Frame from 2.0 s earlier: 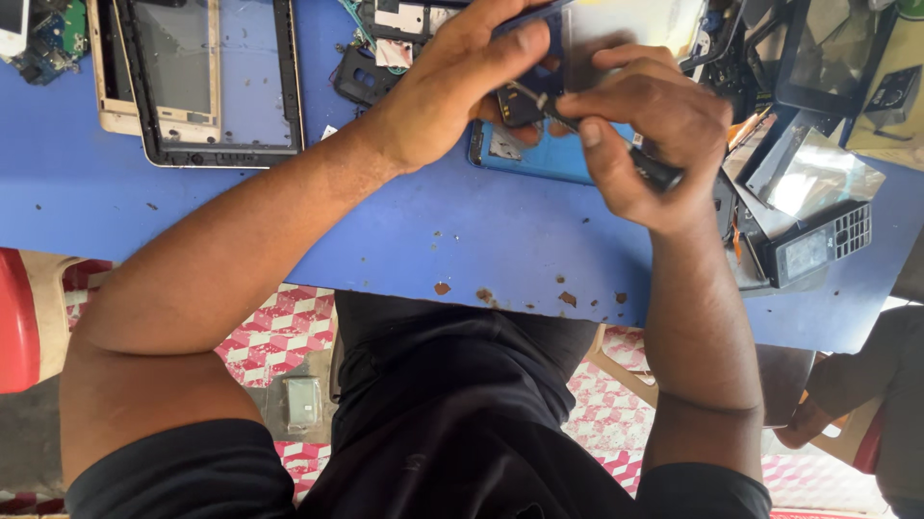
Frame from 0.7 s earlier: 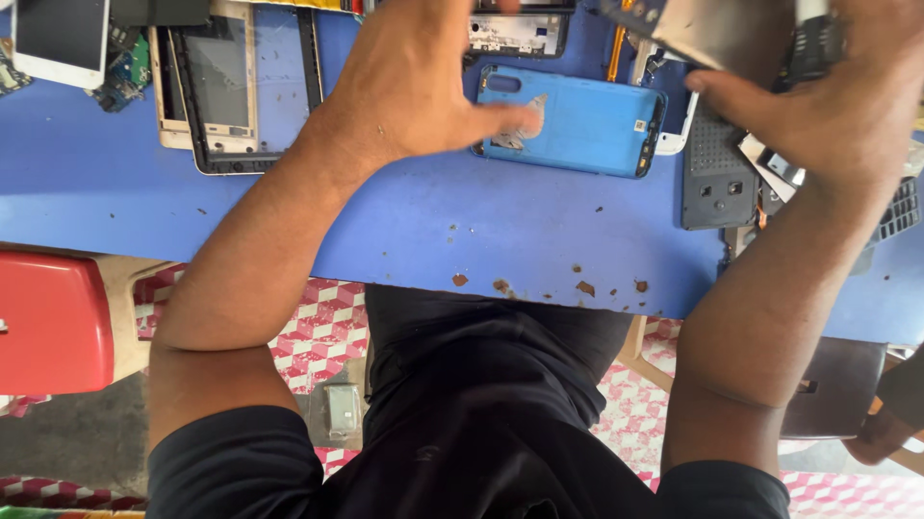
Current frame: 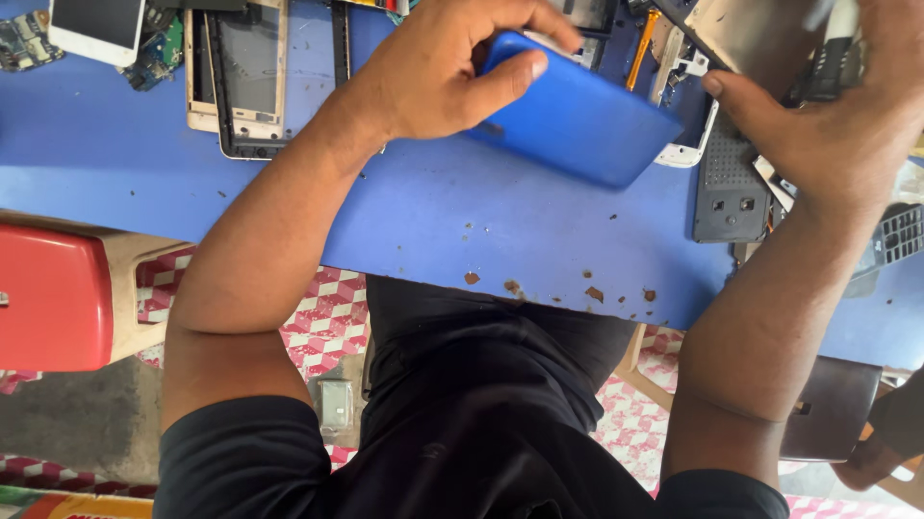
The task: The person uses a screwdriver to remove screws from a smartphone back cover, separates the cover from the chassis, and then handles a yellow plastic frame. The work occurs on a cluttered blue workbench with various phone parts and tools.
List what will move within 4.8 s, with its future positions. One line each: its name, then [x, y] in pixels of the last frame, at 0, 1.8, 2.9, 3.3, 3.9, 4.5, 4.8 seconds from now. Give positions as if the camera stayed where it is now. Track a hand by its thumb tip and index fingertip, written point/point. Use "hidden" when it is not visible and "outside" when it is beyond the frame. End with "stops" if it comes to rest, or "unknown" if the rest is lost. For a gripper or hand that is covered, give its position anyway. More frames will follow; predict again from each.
blue phone back cover: [575, 112] [739, 15] [569, 56] [563, 33] [590, 26] outside [659, 1]
dark phone chassis with metal plate: [751, 36] [774, 15] hidden hidden [573, 48] [657, 18] [649, 24]
black and white screwdriver: [834, 50] [784, 29] [642, 66] [677, 58] [708, 37] outside outside
left hand: [543, 76]/[563, 48] [529, 48]/outside [573, 163]/outside [547, 59]/[552, 4] [535, 14]/outside outside outside
right hand: [734, 108]/[820, 15] [693, 73]/outside [585, 138]/[620, 46] [617, 92]/[626, 53] [641, 89]/[662, 59] [744, 34]/[763, 23] [737, 42]/[757, 25]

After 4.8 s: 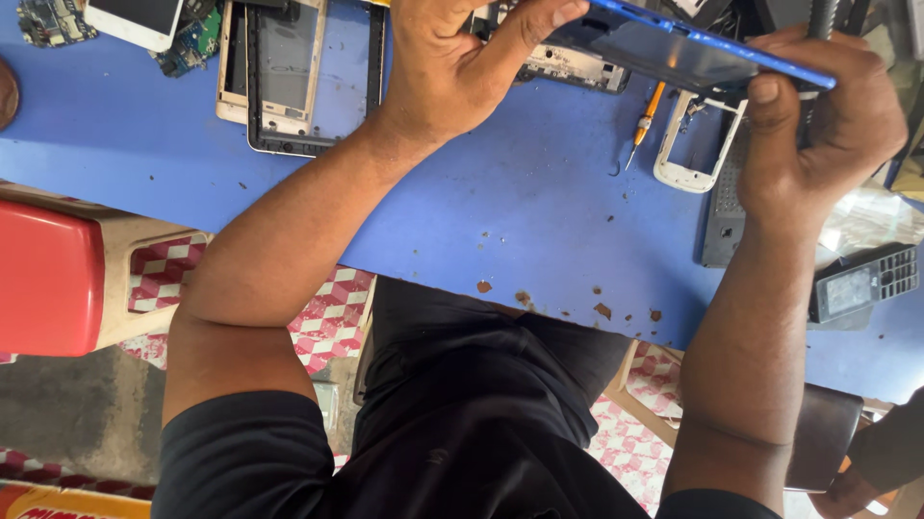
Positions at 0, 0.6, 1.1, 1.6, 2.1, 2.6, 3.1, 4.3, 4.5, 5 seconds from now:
blue phone back cover: [700, 35] [755, 48] [573, 63] [618, 103] [599, 154] [627, 144] [652, 121] [630, 123] [621, 116] [634, 70]
dark phone chassis with metal plate: [679, 55] [647, 39] [661, 75] [600, 171] [617, 167] [643, 157] [654, 132] [621, 133] [616, 128] [620, 100]
black and white screwdriver: [822, 26] hidden hidden [712, 86] [701, 120] [708, 98] [798, 160] [713, 220] [709, 222] [654, 141]
left hand: [570, 9]/outside outside/[485, 36] [588, 124]/[600, 55] [613, 134]/[615, 80] [609, 176]/[624, 137] [618, 175]/[619, 133] [604, 136]/[617, 96] [595, 141]/[607, 98] [596, 133]/[605, 93] [595, 92]/[598, 44]
right hand: [759, 79]/[775, 64] [690, 95]/[699, 69] [780, 55]/[756, 66] [664, 119]/[688, 109] [623, 152]/[651, 126] [630, 147]/[669, 109] [754, 212]/[786, 135] [692, 181]/[666, 154] [689, 186]/[661, 157] [646, 155]/[619, 133]

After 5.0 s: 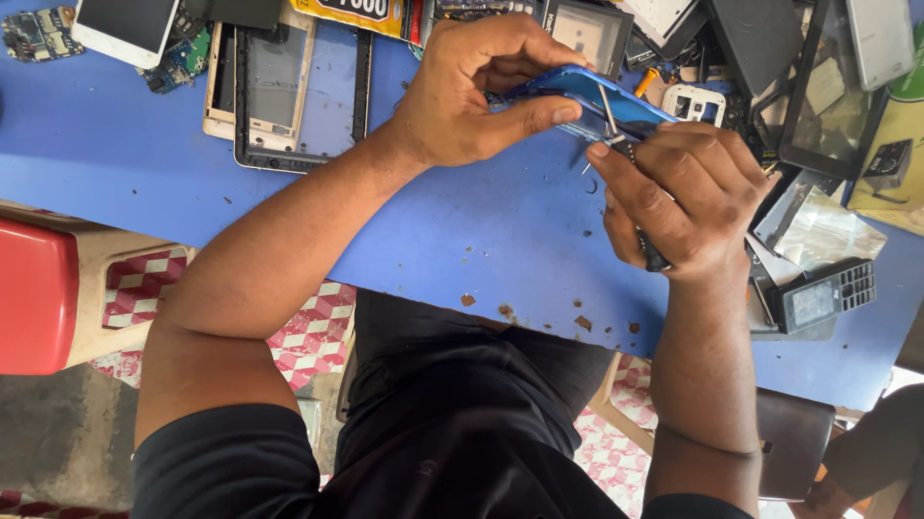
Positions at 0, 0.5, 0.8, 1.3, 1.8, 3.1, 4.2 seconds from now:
blue phone back cover: [606, 95] [586, 117] [582, 105] [570, 65] hidden [576, 77] [612, 85]
dark phone chassis with metal plate: [595, 123] [567, 145] [562, 203] [562, 203] [585, 159] [606, 120] [613, 115]
black and white screwdriver: [627, 161] [639, 176] [656, 136] [565, 177] [638, 138] [656, 115] [740, 97]
left hand: [571, 115]/[573, 71] [555, 79]/[562, 63] [551, 54]/[556, 38] outside/[504, 32] unknown
right hand: [619, 174]/[594, 154] [622, 191]/[610, 180] [593, 165]/[623, 125] [530, 250]/[545, 167] [576, 205]/[602, 131] [603, 159]/[633, 98] [703, 97]/[714, 73]

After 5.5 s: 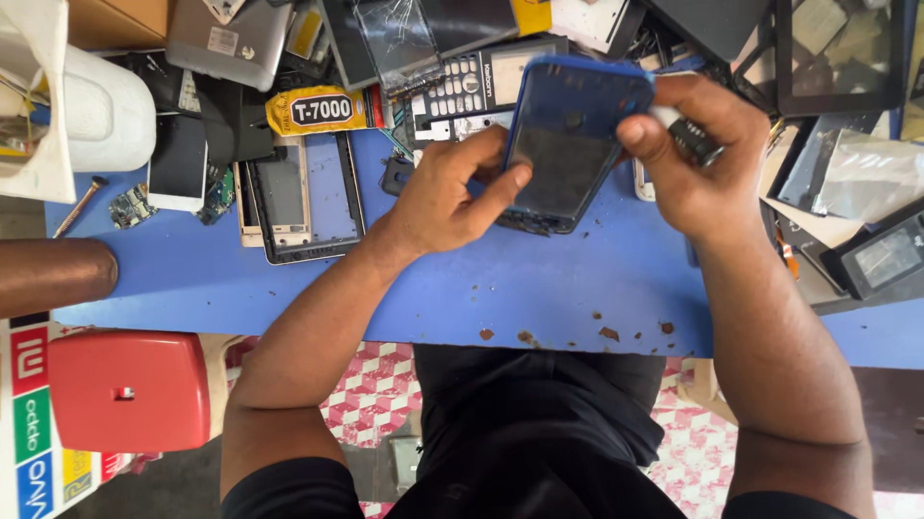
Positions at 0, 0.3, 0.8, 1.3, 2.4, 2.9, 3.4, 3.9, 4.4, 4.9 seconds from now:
blue phone back cover: [585, 75] [531, 144] [518, 180] [509, 166] [514, 180] [520, 200] [536, 227] [526, 169] [503, 148] [498, 133]
dark phone chassis with metal plate: [566, 156] [518, 206] [511, 236] [508, 233] [546, 225] [549, 230] [557, 242] [529, 198] [506, 211] [519, 209]
black and white screwdriver: [679, 127] [608, 183] [593, 213] [587, 188] [689, 261] [687, 309] [644, 308] [586, 247] [573, 239] [689, 213]
left hand: [526, 170]/[521, 161] [540, 189]/[538, 158] [544, 217]/[523, 175] [534, 196]/[521, 175] [511, 200]/[512, 170] [521, 218]/[527, 187] [532, 232]/[542, 198] [517, 188]/[523, 148] [506, 175]/[509, 127] [518, 151]/[528, 116]
right hand: [618, 126]/[628, 118] [562, 200]/[580, 173] [547, 232]/[571, 204] [545, 219]/[563, 187] [660, 259]/[623, 220] [669, 281]/[621, 246] [615, 278]/[593, 244] [570, 258]/[556, 241] [550, 237]/[525, 252] [673, 286]/[636, 202]

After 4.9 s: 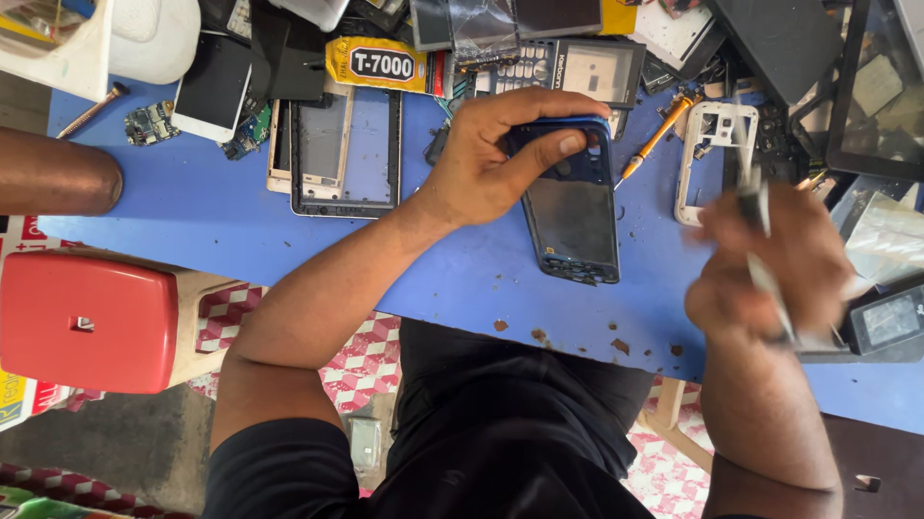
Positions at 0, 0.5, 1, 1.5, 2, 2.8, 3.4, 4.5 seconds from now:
blue phone back cover: [566, 124] [569, 177] [575, 206] [595, 232] [585, 264] [600, 249] [587, 258] [551, 192]
dark phone chassis with metal plate: [569, 205] [581, 231] [589, 258] [606, 261] [612, 299] [599, 288] [572, 271] [561, 204]
black and white screwdriver: [759, 238] [656, 199] [666, 221] [673, 233] [661, 252] [667, 237] [663, 264] [645, 231]
left hand: [582, 147]/[601, 114] [598, 195]/[607, 153] [614, 236]/[608, 195] [609, 290]/[636, 214] [621, 295]/[624, 257] [611, 276]/[631, 232] [606, 280]/[614, 253] [551, 209]/[547, 190]
right hand: [734, 305]/[700, 218] [621, 197]/[636, 190] [613, 240]/[628, 226] [628, 264]/[633, 229] [617, 291]/[625, 266] [621, 297]/[629, 260] [600, 287]/[627, 262] [593, 224]/[603, 197]

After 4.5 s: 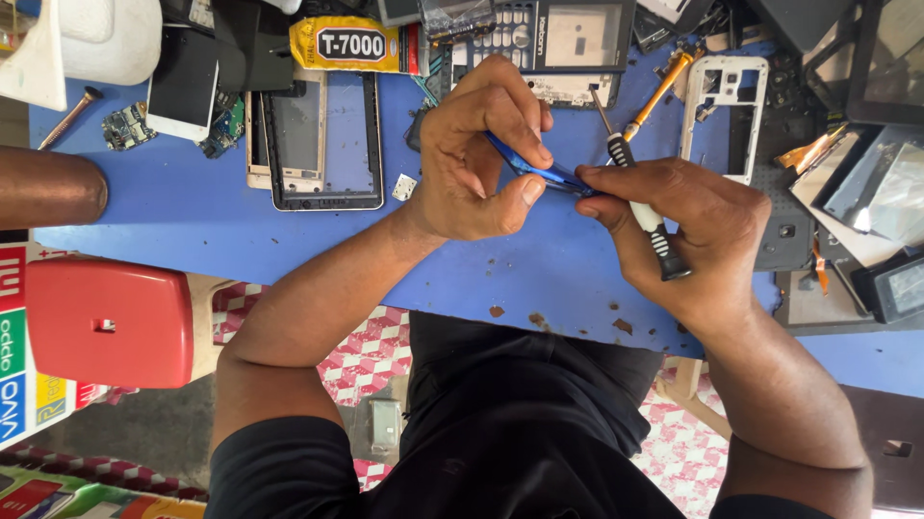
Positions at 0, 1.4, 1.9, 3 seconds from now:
blue phone back cover: [537, 169] [569, 113] [586, 81] [717, 63]
dark phone chassis with metal plate: [549, 182] [582, 171] [589, 140] [612, 63]
black and white screwdriver: [640, 205] [667, 165] [708, 139] [750, 106]
left hand: [538, 187]/[532, 167] [578, 137]/[586, 114] [557, 92]/[570, 70] [532, 59]/[520, 34]
right hand: [585, 200]/[592, 171] [616, 153]/[629, 136] [652, 133]/[663, 113] [671, 95]/[700, 77]

